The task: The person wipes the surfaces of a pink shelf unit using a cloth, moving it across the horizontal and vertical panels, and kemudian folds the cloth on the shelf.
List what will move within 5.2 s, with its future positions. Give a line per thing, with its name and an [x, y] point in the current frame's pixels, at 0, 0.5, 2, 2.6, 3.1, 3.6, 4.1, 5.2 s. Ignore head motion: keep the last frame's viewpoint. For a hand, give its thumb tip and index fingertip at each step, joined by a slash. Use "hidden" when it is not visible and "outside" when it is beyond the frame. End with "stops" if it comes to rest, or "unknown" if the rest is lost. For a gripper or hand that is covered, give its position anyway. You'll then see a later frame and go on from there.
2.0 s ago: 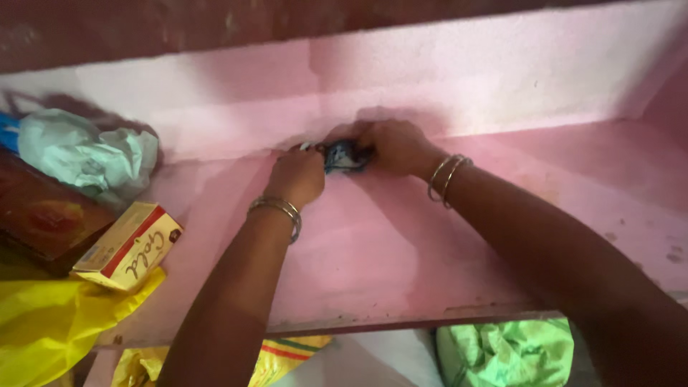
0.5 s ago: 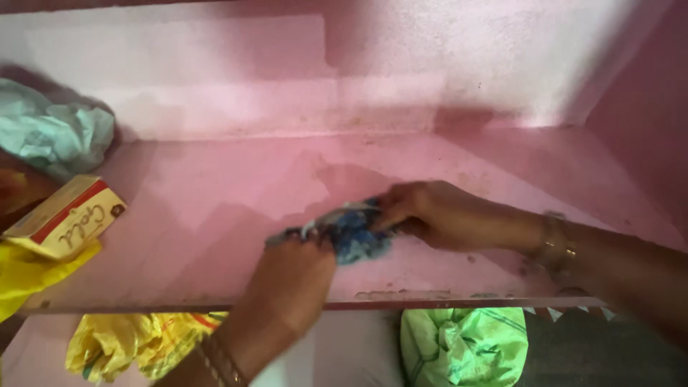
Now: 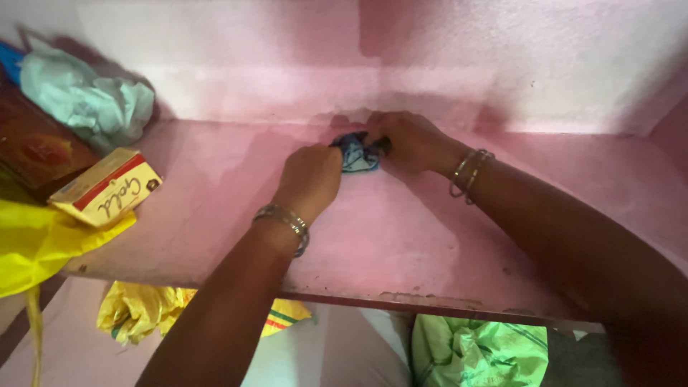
blue patterned cloth: [355, 153] [337, 193] [275, 184] [286, 203] [285, 192] [291, 170] [290, 162] [299, 157]
left hand: [330, 162]/[330, 168] [299, 228]/[307, 221] [254, 226]/[256, 224] [271, 251]/[276, 254] [278, 241]/[281, 247] [278, 194]/[282, 198] [275, 175]/[279, 178] [277, 162]/[279, 167]
right hand: [382, 154]/[369, 151] [380, 182]/[361, 181] [316, 164]/[294, 164] [332, 184]/[309, 185] [330, 174]/[308, 174] [322, 167]/[306, 165] [318, 162]/[301, 160] [326, 162]/[309, 156]

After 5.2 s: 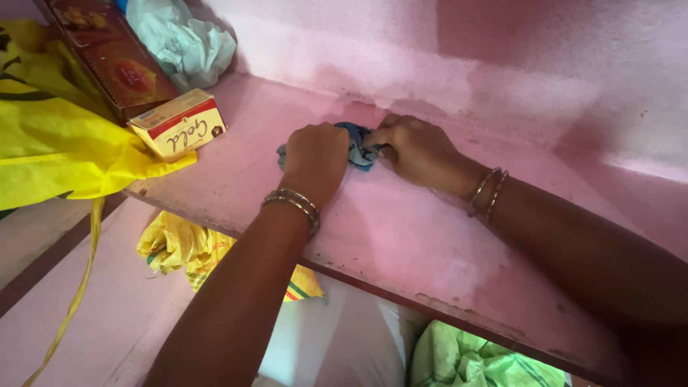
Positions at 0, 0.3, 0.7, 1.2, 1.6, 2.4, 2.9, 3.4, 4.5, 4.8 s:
blue patterned cloth: [356, 146] [354, 143] [355, 140] [365, 115] [369, 137] [386, 185] [502, 18] [524, 17] [483, 124] [416, 214]
left hand: [334, 147]/[333, 152] [333, 144]/[334, 149] [336, 142]/[337, 148] [344, 119]/[346, 120] [337, 143]/[339, 149] [337, 195]/[346, 194] [437, 51]/[454, 22] [462, 53]/[485, 17] [439, 134]/[443, 136] [350, 220]/[348, 224]
right hand: [382, 158]/[367, 148] [380, 157]/[365, 144] [384, 149]/[368, 140] [391, 131]/[380, 117] [403, 152]/[389, 142] [433, 203]/[409, 189] [585, 23]/[568, 11] [592, 44]/[581, 28] [517, 146]/[523, 129] [485, 231]/[460, 208]

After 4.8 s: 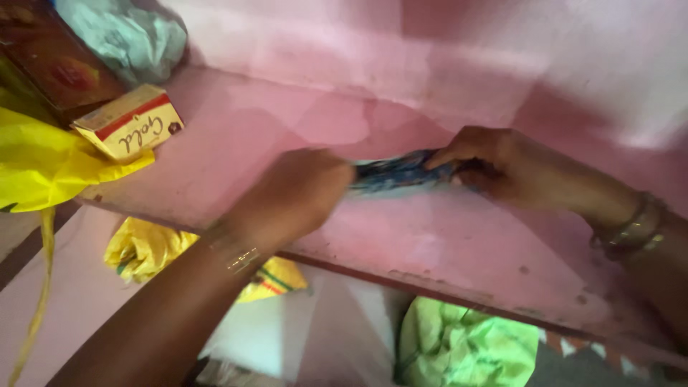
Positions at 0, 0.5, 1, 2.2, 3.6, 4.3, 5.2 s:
blue patterned cloth: [393, 174] [358, 175] [347, 110] [348, 173] [356, 134] [362, 157] [359, 87]
left hand: [328, 185]/[327, 190] [307, 195]/[322, 178] [314, 125]/[321, 124] [327, 184]/[332, 157] [324, 147]/[334, 145] [324, 174]/[327, 176] [345, 94]/[346, 95]
right hand: [460, 185]/[436, 165] [409, 182]/[395, 168] [380, 124]/[374, 117] [393, 195]/[389, 182] [384, 152]/[386, 141] [403, 177]/[403, 167] [367, 98]/[374, 88]

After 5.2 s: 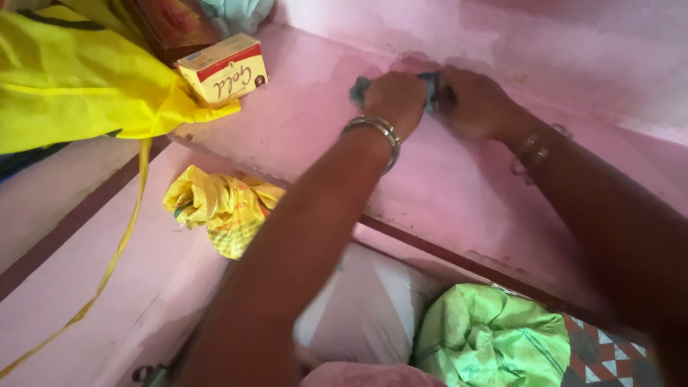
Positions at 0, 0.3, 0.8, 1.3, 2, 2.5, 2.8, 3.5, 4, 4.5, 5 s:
blue patterned cloth: [427, 89] [405, 177] [409, 116] [401, 94] [506, 210] [462, 168] [456, 150] [621, 157] outside [617, 216] [535, 160]
left hand: [410, 96]/[410, 97] [364, 206]/[366, 205] [399, 139]/[398, 144] [384, 103]/[383, 109] [503, 278]/[493, 282] [394, 159]/[383, 116] [392, 161]/[375, 120] [398, 169]/[377, 128] [398, 176]/[379, 133] [425, 188]/[414, 144] [430, 191]/[424, 142]
right hand: [435, 101]/[443, 92] [451, 191]/[449, 183] [428, 126]/[433, 118] [424, 107]/[426, 90] [536, 203]/[518, 199] [514, 144]/[490, 125] [459, 164]/[430, 142] [625, 181]/[623, 165] outside [601, 271]/[598, 241] [553, 192]/[552, 186]

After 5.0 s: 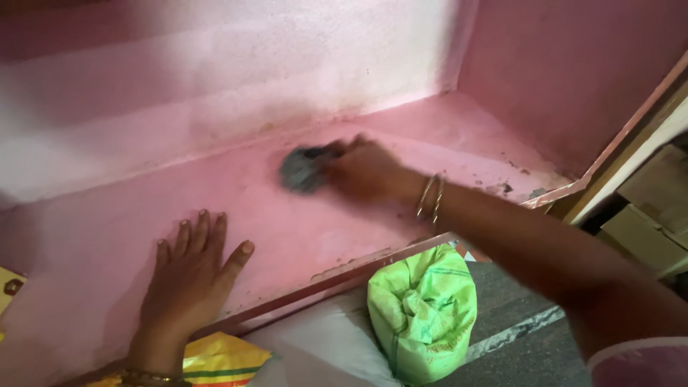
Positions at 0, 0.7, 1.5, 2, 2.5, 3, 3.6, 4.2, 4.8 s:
blue patterned cloth: [307, 169] [364, 157] [420, 65] [256, 99] [9, 151] [165, 89] [299, 83] [368, 61] [425, 33]
left hand: [247, 250]/[218, 213] [247, 256]/[212, 216] [252, 243]/[204, 173] [264, 227]/[207, 167] [257, 227]/[205, 159] [260, 218]/[208, 166] [265, 198]/[220, 184] [270, 183]/[227, 141] [278, 183]/[234, 132]
right hand: [334, 182]/[333, 177] [380, 176]/[379, 171] [369, 30]/[376, 27] [154, 111]/[138, 94] [63, 149]/[4, 141] [194, 85]/[178, 72] [317, 118]/[285, 102] [316, 72]/[322, 55] [420, 38]/[429, 16]

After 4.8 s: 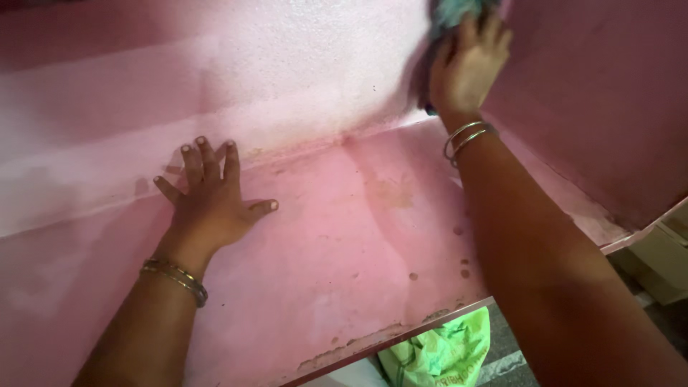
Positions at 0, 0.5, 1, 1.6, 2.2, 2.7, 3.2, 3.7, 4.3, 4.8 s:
blue patterned cloth: [454, 32] [275, 91] [431, 42] [464, 83] [264, 204] [269, 203] [289, 187] [285, 159] [250, 193] [212, 178]
left hand: [275, 205]/[228, 145] [279, 205]/[235, 147] [279, 208]/[239, 153] [278, 205]/[239, 148] [240, 190]/[223, 134] [217, 190]/[219, 173] [301, 217]/[295, 181] [276, 189]/[279, 169] [234, 219]/[247, 181] [208, 206]/[212, 198]
right hand: [448, 39]/[460, 13] [299, 109]/[265, 90] outside [466, 88]/[477, 74] [295, 206]/[264, 181] [309, 217]/[286, 197] [329, 208]/[307, 188] [355, 159]/[346, 159] [305, 211]/[296, 203] [260, 193]/[260, 181]

